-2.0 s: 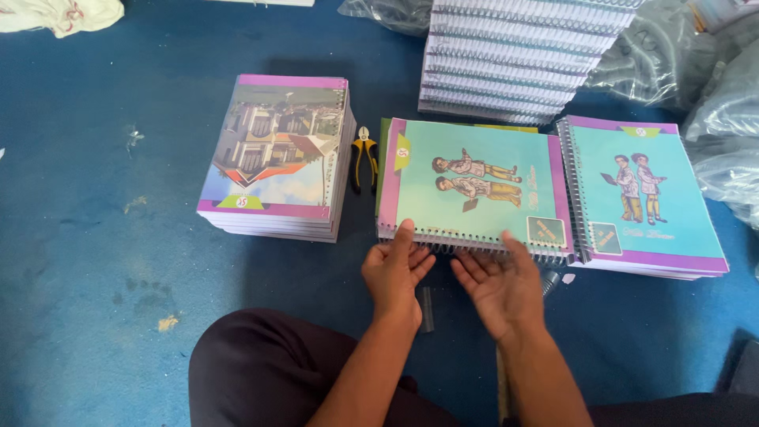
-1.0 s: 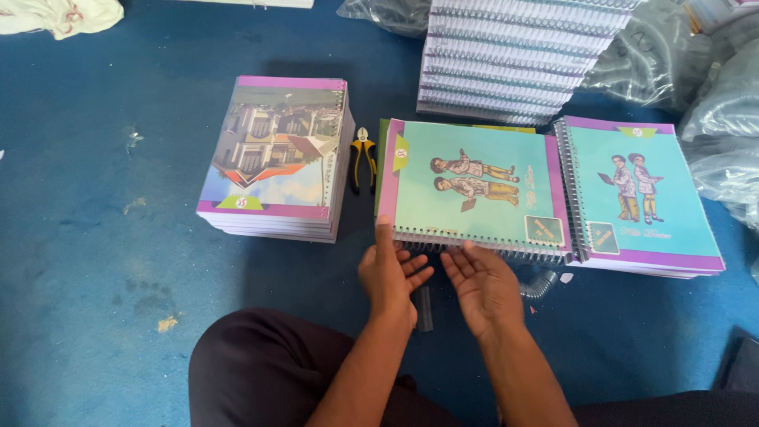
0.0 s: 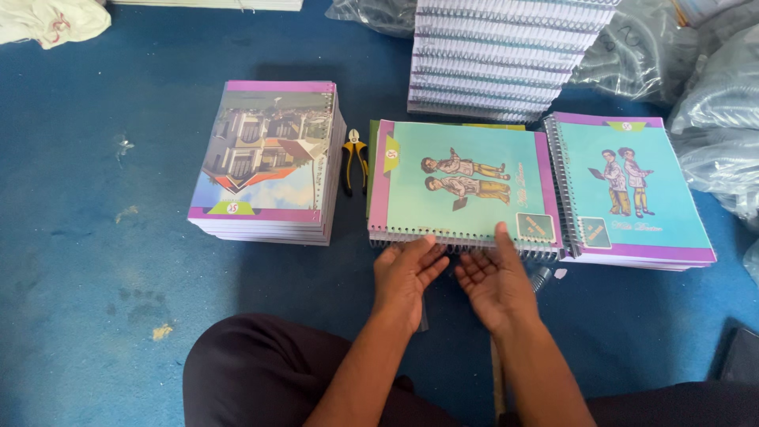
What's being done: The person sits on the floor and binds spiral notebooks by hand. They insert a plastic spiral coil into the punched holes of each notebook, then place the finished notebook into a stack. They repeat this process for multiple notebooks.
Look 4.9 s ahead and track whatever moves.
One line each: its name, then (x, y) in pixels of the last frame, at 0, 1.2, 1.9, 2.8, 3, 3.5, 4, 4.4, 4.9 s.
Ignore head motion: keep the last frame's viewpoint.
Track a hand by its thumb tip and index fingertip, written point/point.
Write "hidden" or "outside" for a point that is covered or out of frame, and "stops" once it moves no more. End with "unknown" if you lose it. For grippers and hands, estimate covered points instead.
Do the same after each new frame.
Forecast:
straight grey coil offcut: (423, 314) (423, 314) (423, 314) (423, 314) (423, 314) (423, 314) (430, 311) (493, 314) (498, 314)
L-shaped grey coil offcut: hidden (467, 267) (467, 267) (467, 267) (467, 267) (467, 267) (461, 271) (484, 269) (483, 268)
curved grey coil offcut: hidden (494, 306) (494, 306) (494, 306) (494, 306) (494, 306) (502, 312) (507, 316) (524, 322)
long kinked grey coil offcut: (540, 279) (540, 279) (540, 279) (540, 279) (540, 279) (540, 279) (540, 279) (572, 284) (557, 298)
left hand: (429, 232)/(426, 235) (395, 231)/(400, 227) (383, 222)/(393, 238) (345, 235)/(388, 232) (372, 226)/(397, 226) (422, 237)/(418, 250) (438, 316)/(427, 292) (479, 311)/(480, 285) (465, 266)/(467, 251)
right hand: (501, 229)/(480, 244) (568, 246)/(530, 238) (567, 235)/(533, 247) (578, 238)/(531, 247) (551, 240)/(530, 237) (504, 265)/(497, 257) (474, 288)/(475, 262) (506, 295)/(515, 279) (528, 270)/(566, 220)

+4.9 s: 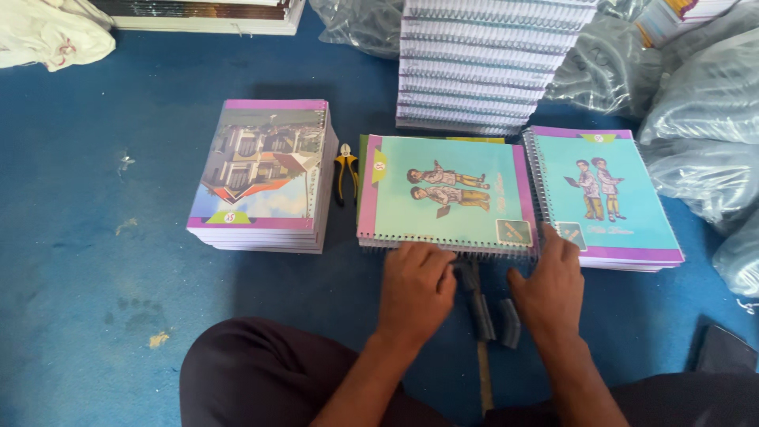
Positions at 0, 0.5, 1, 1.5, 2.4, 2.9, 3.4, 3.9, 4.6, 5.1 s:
teal and purple spiral notebook: (448, 196) (450, 194) (476, 178) (479, 215) (428, 244) (419, 244) (423, 246) (415, 271) (422, 239) (422, 238)
straight grey coil offcut: (482, 317) (482, 317) (482, 317) (509, 348) (559, 377) stops
L-shaped grey coil offcut: (467, 273) (467, 273) (467, 273) (501, 314) (532, 313) stops
curved grey coil offcut: (509, 323) (509, 323) (509, 323) (533, 350) (630, 370) stops
long kinked grey coil offcut: (536, 299) (531, 310) (541, 297) (550, 286) (618, 304) stops
left hand: (450, 270)/(452, 256) (438, 245)/(444, 235) (464, 194)/(469, 168) (465, 205)/(469, 179) (442, 244)/(449, 203) (519, 225)/(509, 205) (530, 226)/(508, 209) (520, 233)/(510, 215) (521, 226)/(532, 202) (520, 225)/(528, 206)
right hand: (513, 274)/(547, 226) (519, 263)/(529, 223) (488, 266)/(510, 257) (505, 316)/(506, 297) (506, 245)/(507, 229) (516, 241)/(515, 213) (532, 236)/(530, 219) (533, 223)/(520, 221) (533, 223)/(527, 219) (528, 224)/(519, 220)

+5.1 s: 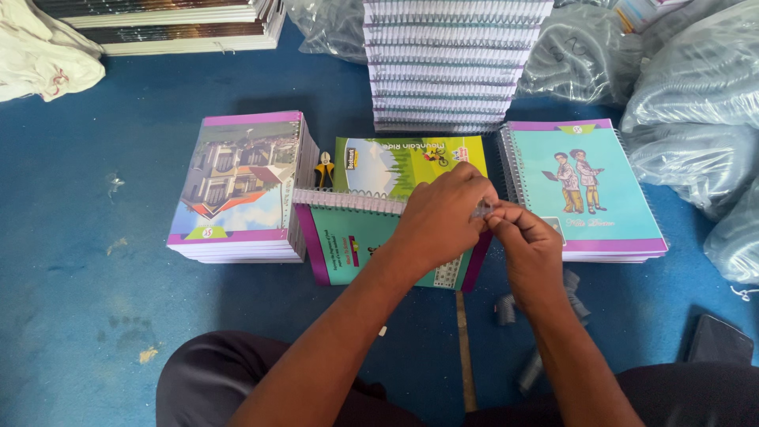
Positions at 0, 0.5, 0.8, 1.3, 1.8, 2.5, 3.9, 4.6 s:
left hand: (484, 221)/(489, 203) (490, 218)/(491, 212) (483, 220)/(496, 194) (482, 219)/(496, 203) (480, 213)/(496, 200) (482, 216)/(496, 196) (478, 226)/(486, 181) (381, 236)/(390, 206)
right hand: (495, 220)/(486, 217) (498, 214)/(485, 207) (504, 210)/(492, 208) (505, 208)/(492, 202) (503, 205)/(489, 201) (512, 202)/(498, 199) (491, 230)/(484, 194) (457, 248)/(467, 231)

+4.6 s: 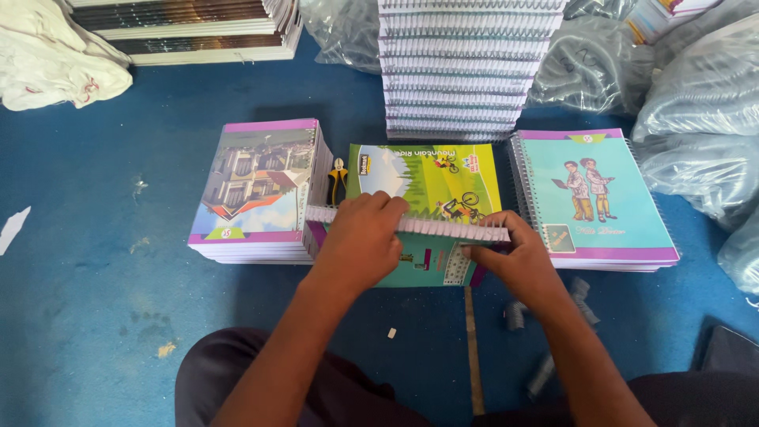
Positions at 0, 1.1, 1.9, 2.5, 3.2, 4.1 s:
teal and purple spiral notebook: (406, 247) (392, 262) (384, 252) (409, 249) stops
left hand: (394, 238)/(403, 210) (387, 224)/(346, 229) (404, 235)/(385, 166) (399, 255)/(416, 221) (458, 249)/(461, 204) (498, 230)/(502, 206)
right hand: (467, 251)/(478, 236) (435, 297)/(446, 275) (467, 260)/(472, 224) (460, 258)/(470, 236) (488, 237)/(486, 219) (516, 223)/(503, 220)

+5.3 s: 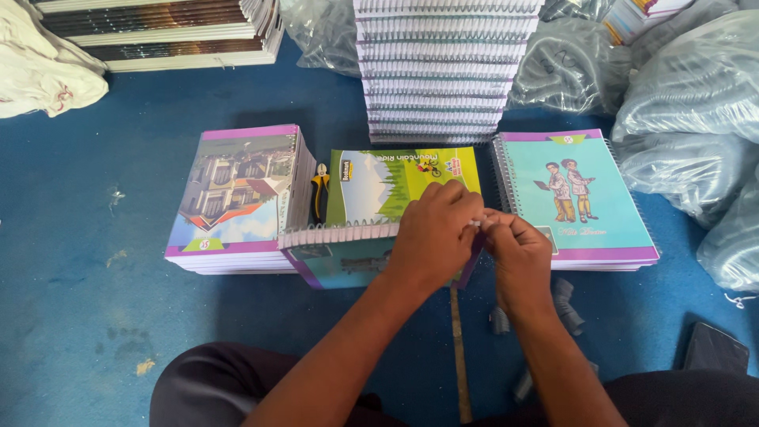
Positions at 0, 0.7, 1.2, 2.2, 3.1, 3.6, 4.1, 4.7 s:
teal and purple spiral notebook: (379, 254) (382, 251) (382, 250) (387, 250) (410, 183) (416, 184) (416, 184) (408, 187)
left hand: (477, 221)/(477, 213) (477, 232)/(485, 215) (477, 235)/(481, 211) (308, 249)/(277, 199) (331, 164)/(316, 145) (343, 194)/(326, 179) stops
right hand: (491, 220)/(479, 217) (502, 215)/(496, 215) (496, 215)/(489, 216) (455, 244)/(457, 230) (484, 171)/(493, 156) (471, 201)/(478, 194) (488, 198)/(495, 180) (413, 173)/(390, 113)

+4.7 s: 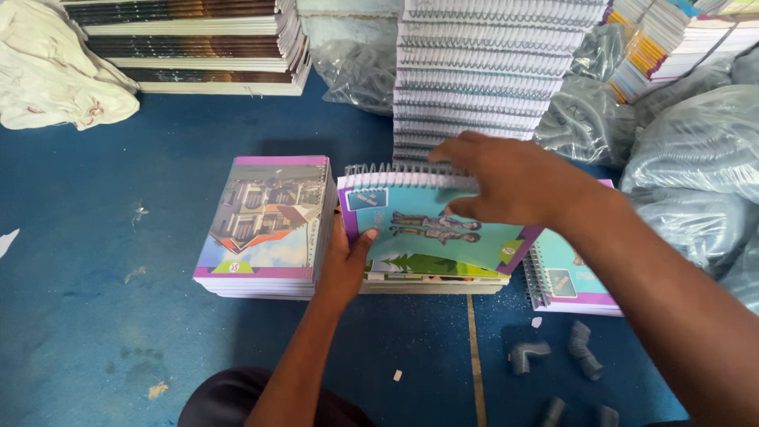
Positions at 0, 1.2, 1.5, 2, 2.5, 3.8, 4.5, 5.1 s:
teal and purple spiral notebook: (441, 223) (509, 170) (498, 194) (500, 192) (585, 192) (593, 235) stops
left hand: (373, 231)/(360, 212) (454, 193)/(445, 170) (442, 218)/(429, 201) (448, 214)/(430, 194) (539, 201)/(520, 191) (555, 231)/(539, 222) (571, 245)/(545, 219) (569, 264)/(539, 230)
right hand: (455, 213)/(433, 155) (545, 197)/(543, 173) (535, 222)/(537, 196) (535, 230)/(546, 204) (643, 217)/(642, 191) (640, 240)/(655, 219) (638, 241)/(659, 223) (634, 241)/(664, 223)

